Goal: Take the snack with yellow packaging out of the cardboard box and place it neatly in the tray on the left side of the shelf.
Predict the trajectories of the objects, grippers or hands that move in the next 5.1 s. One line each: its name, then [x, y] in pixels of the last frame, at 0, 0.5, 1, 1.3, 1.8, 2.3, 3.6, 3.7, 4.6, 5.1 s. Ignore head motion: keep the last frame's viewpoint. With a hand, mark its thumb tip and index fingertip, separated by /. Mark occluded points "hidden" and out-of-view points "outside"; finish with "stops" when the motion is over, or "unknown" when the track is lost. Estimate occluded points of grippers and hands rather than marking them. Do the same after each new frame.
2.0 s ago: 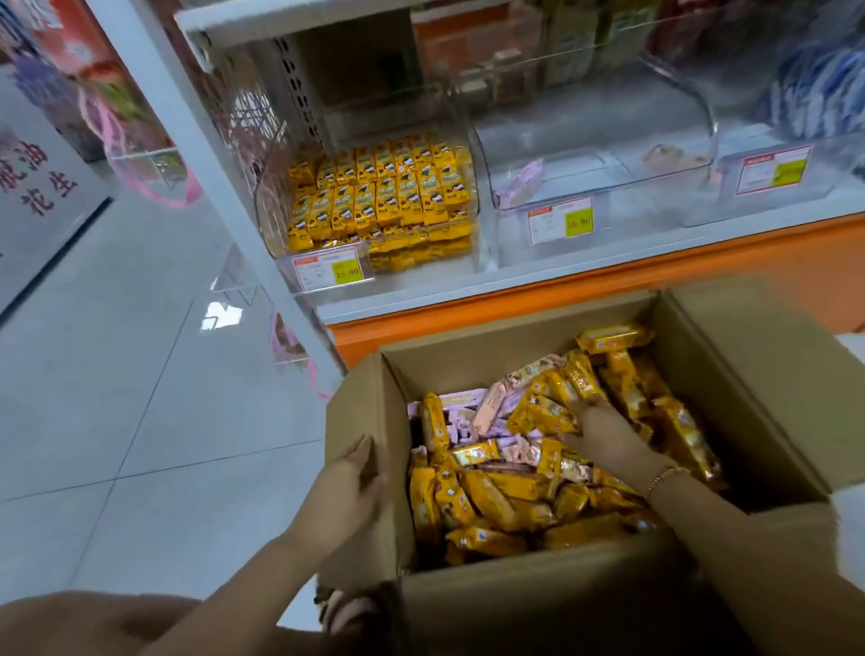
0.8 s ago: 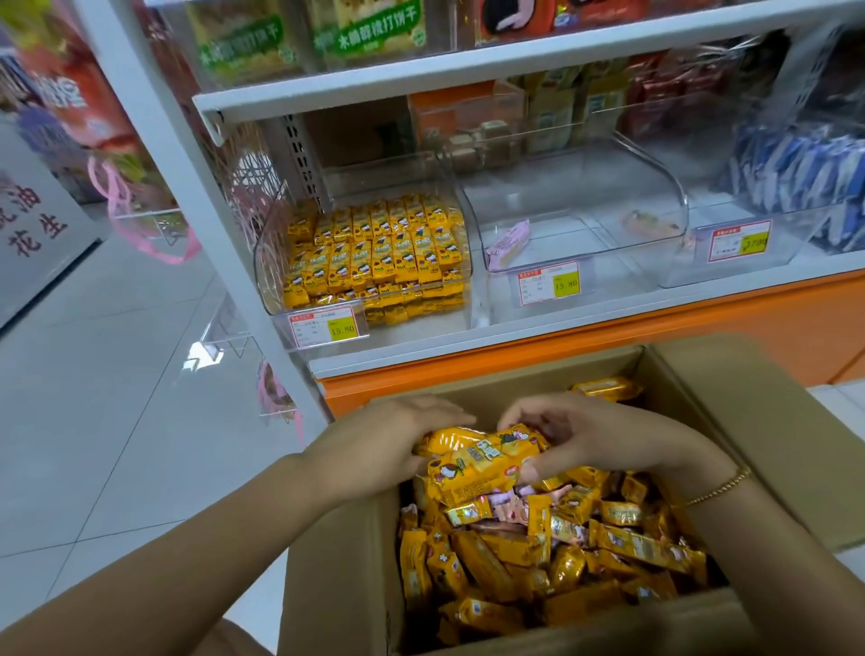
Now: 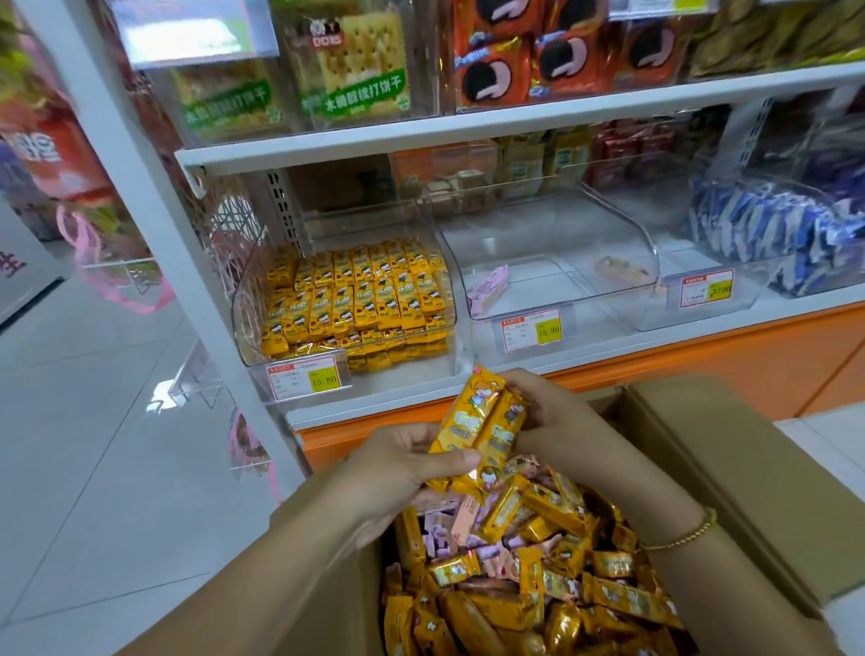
pair of yellow snack packs: [480, 430] [381, 327] [324, 251] [309, 257] stops
pair of yellow snack packs: hidden hidden hidden hidden hidden hidden [433, 627] [428, 595] [362, 294] [347, 260]
left hand: [480, 464]/[475, 448] [392, 361]/[383, 348] [315, 391]/[322, 355] [309, 378]/[323, 352] [300, 375]/[301, 417] [368, 572]/[351, 532] [360, 597]/[347, 560] [367, 596]/[352, 549] [364, 341]/[350, 344] [342, 313]/[325, 293]
right hand: [501, 444]/[477, 398] [357, 353]/[414, 284] [308, 255]/[333, 256] [293, 247]/[316, 250] [271, 248]/[298, 261] [421, 519]/[428, 499] [415, 617]/[402, 584] [417, 577]/[407, 545] [379, 287]/[406, 257] [316, 269]/[362, 220]

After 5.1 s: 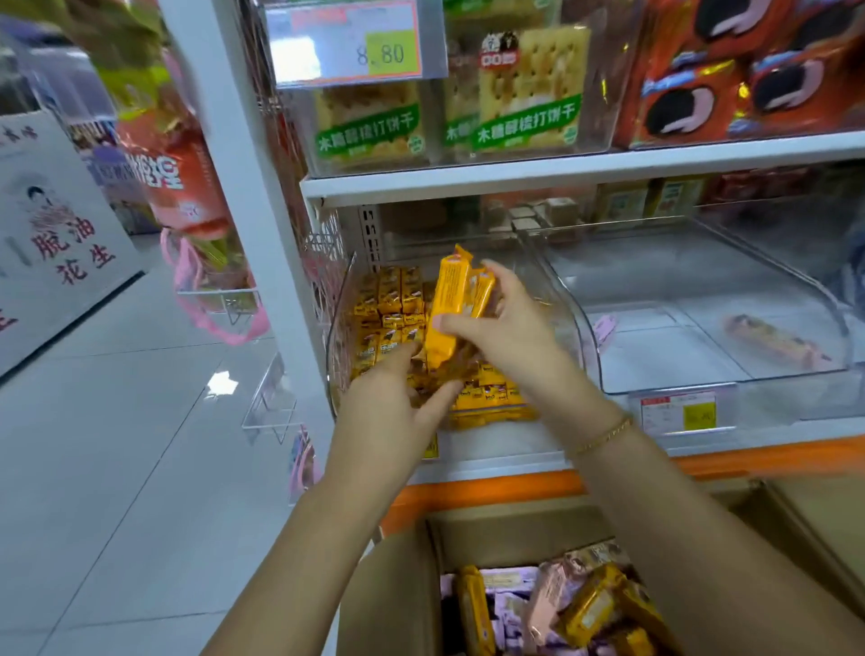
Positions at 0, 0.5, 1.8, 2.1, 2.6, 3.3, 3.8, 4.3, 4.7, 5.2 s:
pair of yellow snack packs: [458, 307] [442, 291] stops
pair of yellow snack packs: hidden hidden outside outside outside [569, 611] [578, 486] [605, 452] [537, 416] [488, 421]
left hand: [456, 376]/[433, 346] [439, 412]/[448, 388] outside outside/[420, 639] outside/[419, 653] [587, 633]/[560, 551] [587, 512]/[587, 483] [590, 472]/[607, 452] [543, 434]/[559, 412] [484, 424]/[521, 401]
right hand: [427, 319]/[476, 261] [424, 267]/[444, 274] outside/[483, 652] outside outside [552, 549]/[559, 539] [639, 557]/[595, 502] [637, 484]/[649, 412] [571, 458]/[570, 387] [517, 407]/[499, 342]

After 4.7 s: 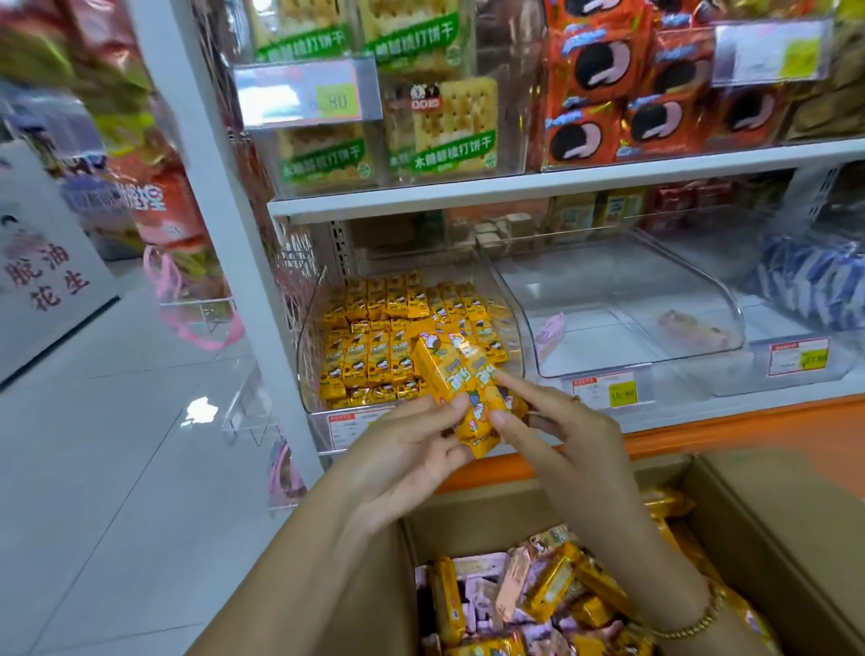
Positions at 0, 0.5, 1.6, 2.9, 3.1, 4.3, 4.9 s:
pair of yellow snack packs: [465, 385] [428, 392] [441, 281] [445, 291] stops
pair of yellow snack packs: hidden hidden hidden hidden hidden outside [556, 570]
left hand: [474, 403]/[491, 387] [415, 387]/[457, 378] [393, 403]/[407, 383] [471, 571]/[464, 565] [439, 626]/[437, 586] [508, 637]/[551, 545] [525, 594]/[505, 573]
right hand: [494, 418]/[495, 363] [459, 387]/[438, 330] [432, 289]/[462, 274] [566, 647]/[559, 609] outside/[578, 649] outside [624, 586]/[596, 534]

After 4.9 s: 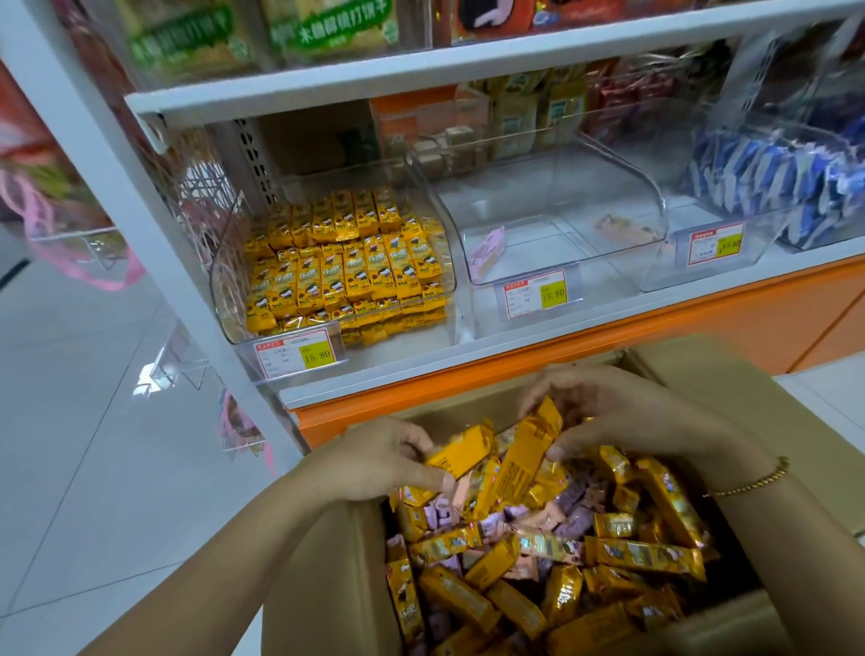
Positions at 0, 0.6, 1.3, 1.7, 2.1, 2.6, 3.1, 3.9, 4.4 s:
pair of yellow snack packs: [489, 457] [487, 382] [424, 349] [350, 317] [316, 265] [265, 279] stops
left hand: [462, 482]/[446, 468] [459, 431]/[454, 424] [402, 358]/[407, 350] [334, 302]/[343, 301] [286, 326]/[277, 312] [258, 368]/[266, 329] [294, 375]/[290, 398] [369, 563]/[351, 508] [371, 552]/[357, 505]
right hand: [546, 459]/[522, 419] [551, 372]/[545, 346] [461, 352]/[454, 312] [351, 379]/[355, 295] [311, 290]/[320, 244] [229, 293]/[257, 262] [304, 313]/[337, 326] [466, 496]/[485, 508] [434, 553]/[456, 543]

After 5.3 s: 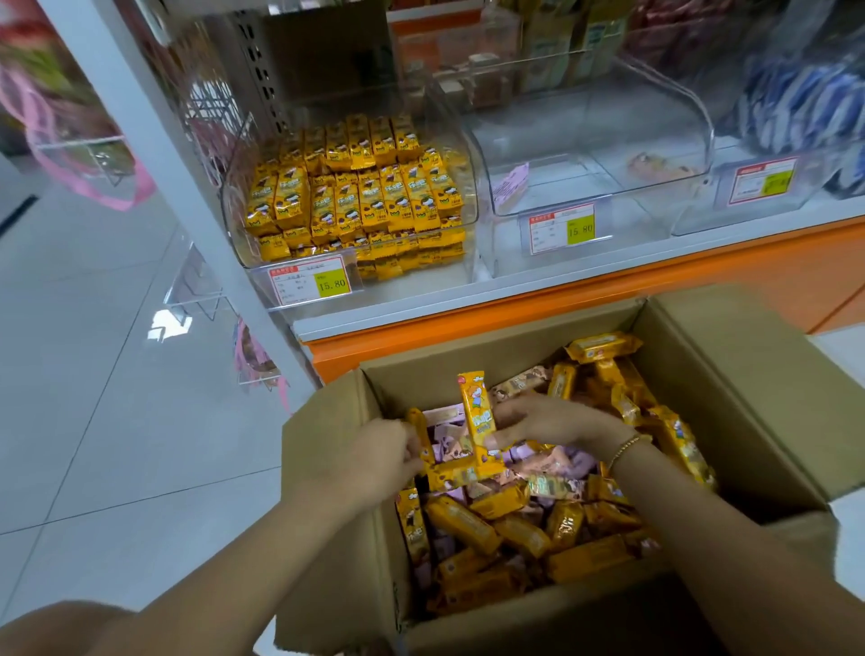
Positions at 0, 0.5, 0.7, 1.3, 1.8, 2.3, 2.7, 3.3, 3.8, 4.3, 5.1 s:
pair of yellow snack packs: [476, 426] [456, 472] [455, 481] [482, 447] [470, 279] [401, 185] [336, 186] stops
pair of yellow snack packs: hidden hidden hidden hidden hidden hidden hidden hidden [484, 527] [460, 522] [438, 395]
left hand: [423, 456]/[418, 448] [378, 445]/[375, 414] [378, 439]/[377, 410] [470, 459]/[458, 452] [460, 315]/[473, 306] [409, 262]/[400, 202] [333, 274]/[343, 231] [370, 314]/[357, 340] [376, 459]/[360, 429] [376, 481]/[355, 465] [433, 415]/[436, 408]
right hand: [475, 444]/[473, 439] [456, 488]/[475, 486] [460, 500]/[476, 492] [505, 468]/[485, 443] [481, 303]/[467, 280] [375, 230]/[420, 208] [314, 194]/[382, 162] [352, 189]/[385, 205] [495, 499]/[501, 472] [464, 553]/[479, 508] [462, 406]/[425, 399]

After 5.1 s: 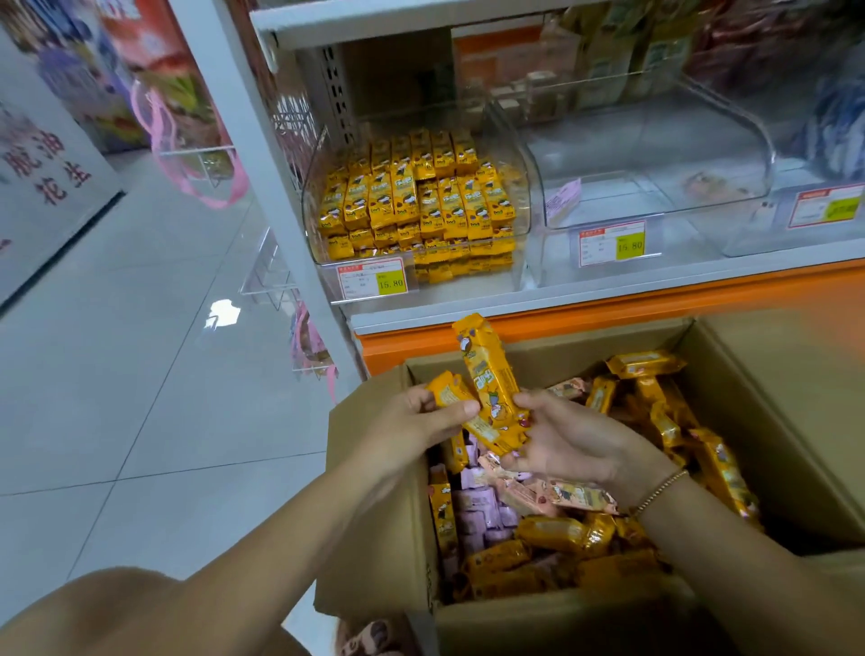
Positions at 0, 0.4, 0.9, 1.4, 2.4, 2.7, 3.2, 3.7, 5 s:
pair of yellow snack packs: [482, 391] [464, 373] [470, 329] [488, 398] [443, 177] [438, 188] stops
pair of yellow snack packs: hidden hidden hidden hidden hidden hidden hidden [566, 532] [546, 457]
left hand: [477, 409]/[478, 404] [445, 374]/[453, 370] [383, 321]/[410, 310] [460, 360]/[487, 362] [400, 229]/[398, 197] [400, 237]/[392, 201] [414, 259]/[397, 297] [420, 428]/[404, 417] [511, 478]/[510, 396]
right hand: [506, 402]/[469, 395] [491, 394]/[461, 381] [573, 288]/[563, 284] [484, 338]/[513, 369] [431, 179]/[454, 151] [409, 178]/[451, 162] [427, 214]/[462, 226] [560, 498]/[584, 486] [541, 410]/[581, 426]

